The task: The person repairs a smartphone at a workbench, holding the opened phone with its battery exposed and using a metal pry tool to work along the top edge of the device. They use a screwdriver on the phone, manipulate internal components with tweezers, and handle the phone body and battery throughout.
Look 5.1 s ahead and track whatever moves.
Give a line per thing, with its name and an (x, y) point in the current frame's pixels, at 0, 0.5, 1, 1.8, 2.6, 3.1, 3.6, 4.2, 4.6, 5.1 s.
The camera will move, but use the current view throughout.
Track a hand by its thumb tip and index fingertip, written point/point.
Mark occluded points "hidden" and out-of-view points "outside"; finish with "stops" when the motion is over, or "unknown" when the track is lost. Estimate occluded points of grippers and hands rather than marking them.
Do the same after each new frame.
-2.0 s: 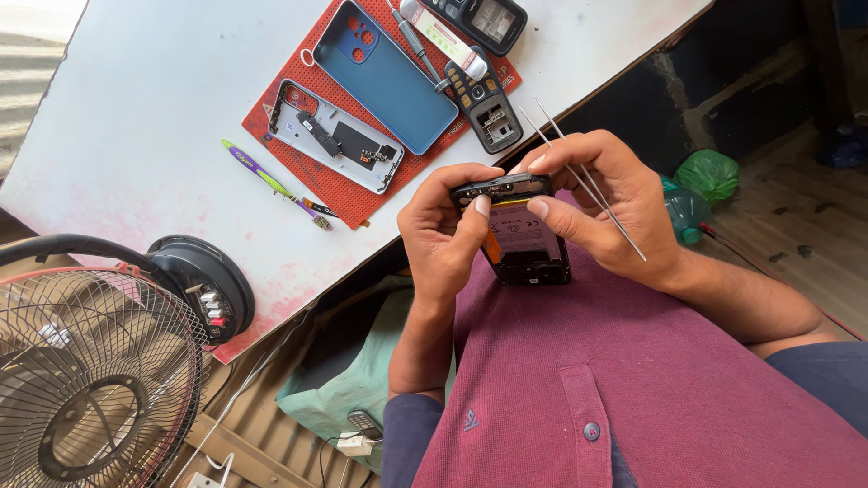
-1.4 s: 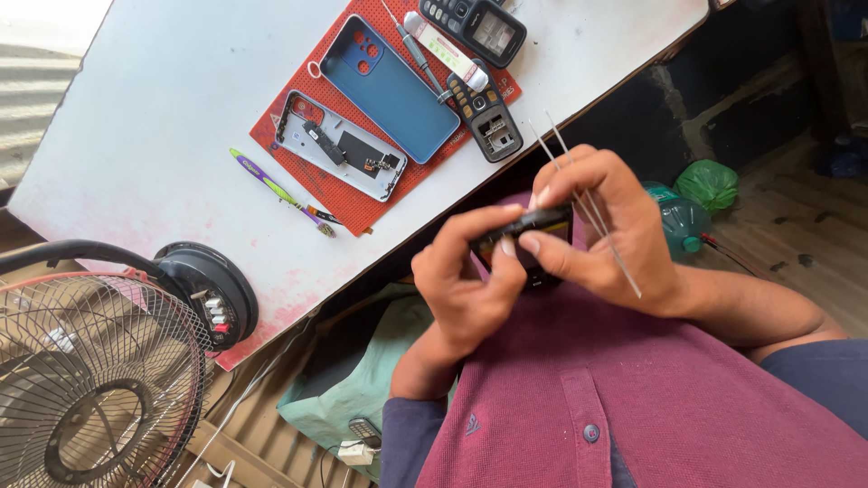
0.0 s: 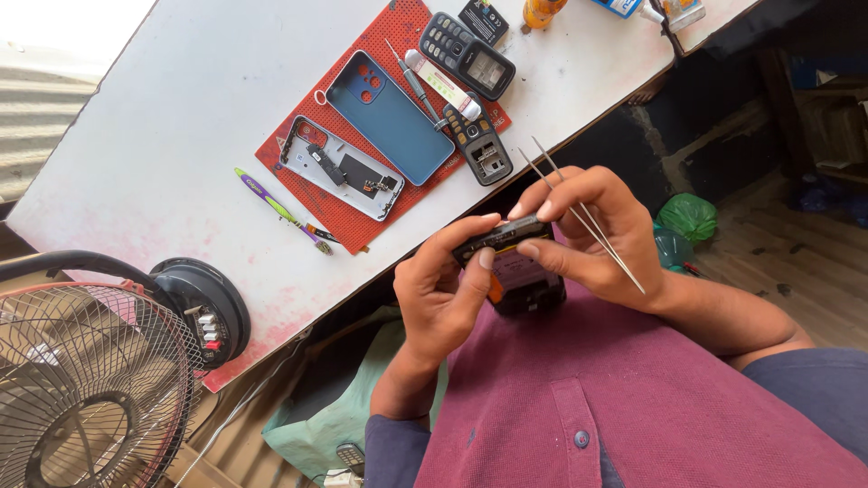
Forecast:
opened black smartphone with exposed battery: (517, 267) (522, 274) (524, 267) (520, 261) (521, 256) (520, 258) (521, 260) (520, 259) (518, 257) (467, 265)
metal tweezers: (585, 217) (580, 215) (577, 207) (575, 198) (573, 194) (573, 195) (569, 200) (564, 196) (565, 194) (534, 235)
left hand: (491, 255)/(489, 221) (496, 255)/(496, 218) (491, 248)/(497, 204) (483, 230)/(486, 199) (483, 226)/(488, 193) (475, 224)/(489, 194) (479, 226)/(488, 199) (485, 224)/(489, 194) (491, 223)/(490, 193) (417, 252)/(397, 227)
right hand: (531, 255)/(550, 213) (536, 243)/(547, 206) (536, 230)/(550, 195) (536, 223)/(545, 184) (539, 215)/(546, 178) (538, 217)/(547, 182) (537, 220)/(545, 184) (538, 218)/(545, 182) (537, 216)/(544, 181) (515, 269)/(508, 229)

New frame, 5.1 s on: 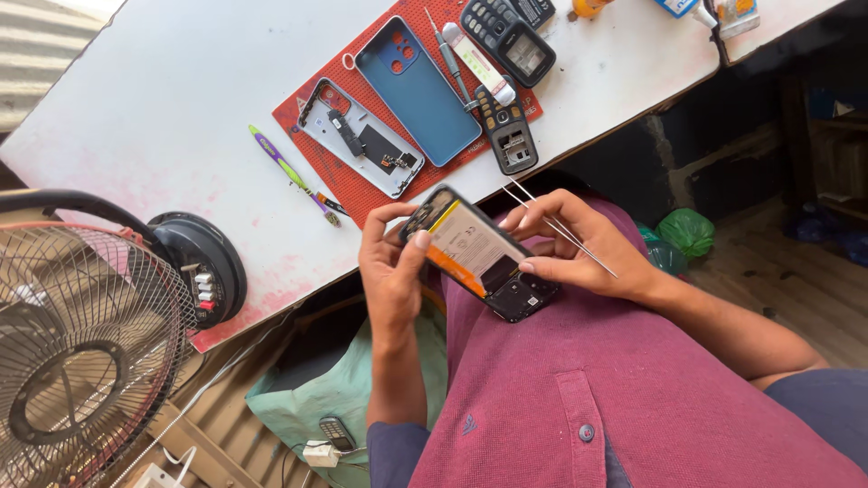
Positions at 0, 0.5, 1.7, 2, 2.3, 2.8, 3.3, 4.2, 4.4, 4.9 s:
opened black smartphone with exposed battery: (479, 253) (394, 226) (336, 240) (340, 221) (353, 202) (361, 174) (351, 168) (335, 161) (329, 170) (320, 135)
metal tweezers: (562, 230) (487, 117) (432, 74) (417, 63) stops
small black speaker cover piece: (346, 133) (346, 133) (362, 143) (381, 146) (385, 155) (386, 158) (375, 155) (380, 136) (383, 132) (366, 136)
left hand: (429, 234)/(411, 207) (390, 271)/(380, 237) (363, 261)/(331, 222) (372, 241)/(334, 207) (381, 219)/(347, 184) (384, 190)/(358, 154) (372, 183)/(348, 147) (358, 175)/(331, 145) (355, 180)/(308, 163) (370, 143)/(362, 141)
right hand: (527, 263)/(525, 222) (481, 89)/(461, 81) (377, 124)/(372, 121) (406, 134)/(404, 128) (409, 141)/(408, 135) (415, 153)/(406, 146) (401, 152)/(386, 150) (402, 134)/(379, 121) (404, 131)/(381, 118) (387, 135)/(368, 124)

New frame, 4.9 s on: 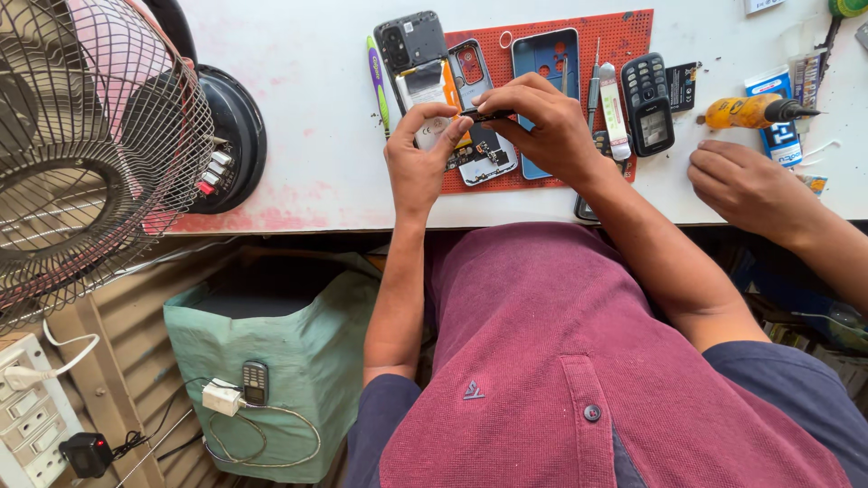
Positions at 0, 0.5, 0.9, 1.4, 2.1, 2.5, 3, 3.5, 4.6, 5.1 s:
opened black smartphone with exposed battery: (423, 87) (437, 82) (442, 93) (450, 99) (395, 95) (386, 109) (431, 107) (438, 92) stops
small black speaker cover piece: (487, 115) (492, 116) (518, 118) (510, 128) (494, 102) (494, 103) (489, 124) (508, 99) (519, 92) (482, 173)
left hand: (467, 122)/(455, 114) (469, 118)/(465, 113) (471, 131)/(465, 117) (480, 135)/(473, 124) (431, 125)/(420, 107) (414, 130)/(410, 116) (468, 139)/(460, 131) (470, 126)/(461, 113) (463, 123)/(455, 101) (445, 130)/(386, 72)
right hand: (486, 123)/(482, 104) (491, 124)/(491, 106) (513, 130)/(515, 105) (505, 143)/(505, 117) (509, 127)/(494, 108) (514, 111)/(508, 92) (514, 125)/(510, 110) (532, 103)/(528, 90) (542, 99)/(540, 88) (518, 177)/(514, 169)

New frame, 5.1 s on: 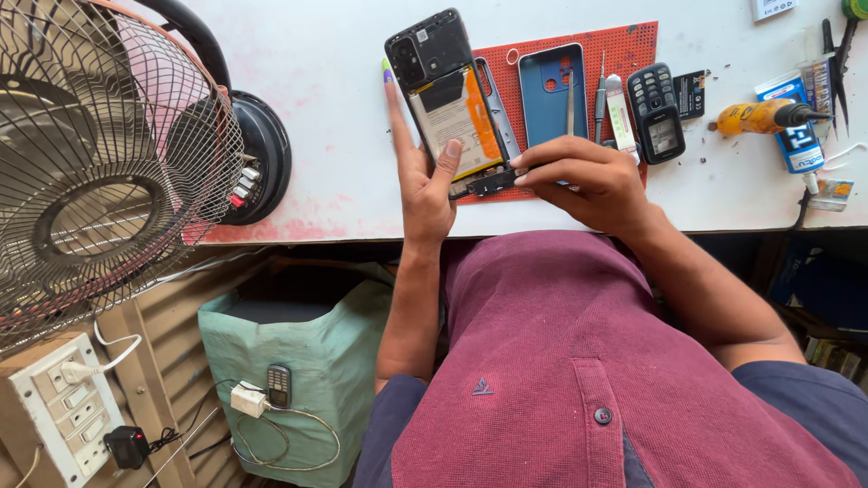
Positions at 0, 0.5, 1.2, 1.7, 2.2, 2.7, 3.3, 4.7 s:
opened black smartphone with exposed battery: (449, 103) (464, 107) (466, 102) (464, 103) (471, 111) (466, 134) (471, 137) (486, 154)
small black speaker cover piece: (491, 183) (486, 190) (505, 183) (503, 192) (508, 203) (509, 239) (520, 232) (522, 248)
left hand: (456, 143)/(400, 91) (459, 160)/(429, 92) (472, 202)/(429, 93) (469, 208)/(431, 102) (472, 218)/(439, 104) (464, 250)/(444, 125) (476, 252)/(439, 143) (478, 263)/(453, 151)
right hand: (527, 186)/(522, 178) (520, 194)/(507, 184) (539, 170)/(531, 155) (542, 172)/(529, 161) (547, 188)/(532, 177) (557, 224)/(534, 209) (559, 207)/(545, 194) (565, 223)/(552, 219)

